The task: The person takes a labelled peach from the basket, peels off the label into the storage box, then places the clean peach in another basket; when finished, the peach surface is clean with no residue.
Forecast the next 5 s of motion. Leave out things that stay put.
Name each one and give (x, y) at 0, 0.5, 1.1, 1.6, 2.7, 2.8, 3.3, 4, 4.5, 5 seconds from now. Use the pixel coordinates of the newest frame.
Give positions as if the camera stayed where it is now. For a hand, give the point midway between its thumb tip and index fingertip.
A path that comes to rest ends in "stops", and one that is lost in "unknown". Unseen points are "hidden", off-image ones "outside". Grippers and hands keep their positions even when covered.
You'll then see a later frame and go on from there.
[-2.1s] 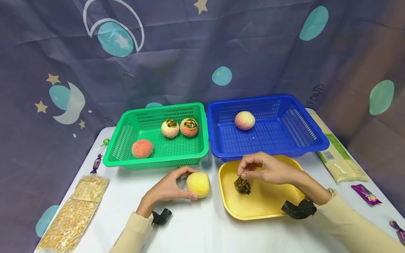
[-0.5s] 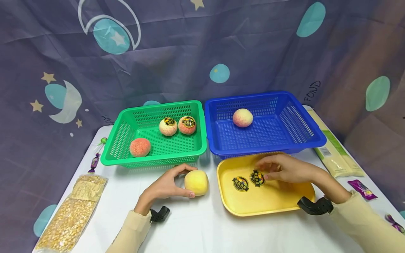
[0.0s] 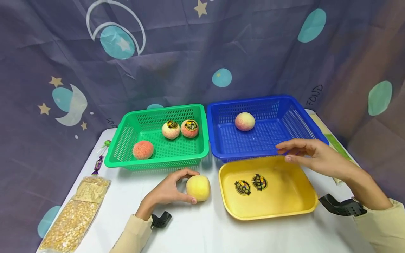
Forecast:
yellow peach with red blush: (198, 188) (198, 188) (215, 160) (239, 129) (268, 116) (268, 117) (266, 117) (278, 124) stops
left hand: (203, 189) (203, 189) (220, 160) (245, 129) (274, 116) (275, 117) (273, 117) (275, 121) (272, 112) (238, 119)
right hand: (287, 153) (308, 133) stops

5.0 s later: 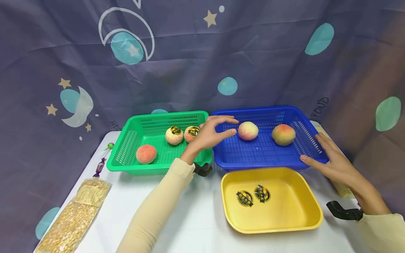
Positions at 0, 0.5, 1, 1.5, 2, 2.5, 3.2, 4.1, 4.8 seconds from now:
left hand: (243, 127) (201, 133) (158, 145) (136, 154) (126, 156) stops
right hand: (317, 145) (317, 145) (317, 145) (317, 145) (318, 145) (308, 137) (252, 133) (190, 141) (166, 135)

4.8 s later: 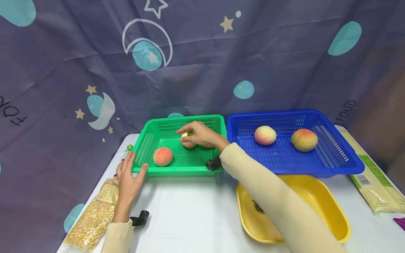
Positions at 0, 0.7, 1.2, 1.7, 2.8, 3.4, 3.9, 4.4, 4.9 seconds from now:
red and cream speckled peach: (163, 157) (163, 157) (163, 157) (163, 157) (167, 153) (165, 141) (178, 145) (194, 172) (208, 200)
right hand: (183, 138) (179, 137) (177, 140) (170, 147) (170, 154) (167, 143) (180, 145) (196, 174) (210, 204)

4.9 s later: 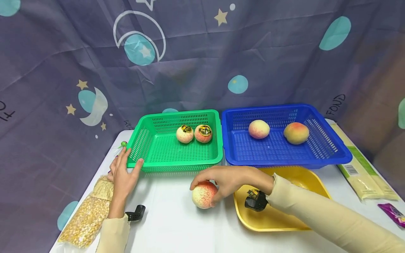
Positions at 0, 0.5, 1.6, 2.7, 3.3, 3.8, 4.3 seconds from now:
red and cream speckled peach: (204, 195) (209, 195) (210, 196) (196, 194) (200, 194) stops
left hand: (140, 155) (150, 154) (221, 200) (203, 192) (206, 196) stops
right hand: (207, 199) (210, 197) (236, 176) (235, 171) (216, 185) (208, 186) (210, 187)

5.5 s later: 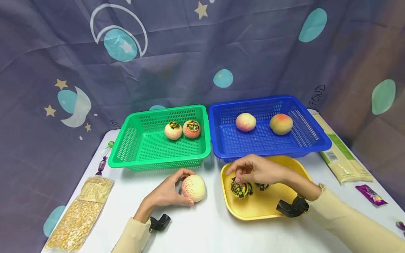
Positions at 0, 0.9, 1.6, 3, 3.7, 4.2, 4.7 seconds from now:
red and cream speckled peach: (194, 188) (194, 188) (193, 187) (193, 171) (240, 125) (260, 115) (264, 125)
round black and yellow label: (240, 188) (245, 205) stops
left hand: (199, 190) (199, 189) (199, 189) (199, 173) (246, 124) (268, 115) (273, 126)
right hand: (238, 181) (248, 203) (246, 203) (314, 131) stops

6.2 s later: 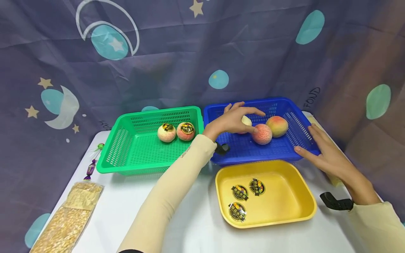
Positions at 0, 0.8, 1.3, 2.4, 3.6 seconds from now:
left hand: (266, 123) (172, 140) (128, 151) (117, 154) (118, 158)
right hand: (310, 136) (310, 137) (310, 137) (263, 119) (186, 120)

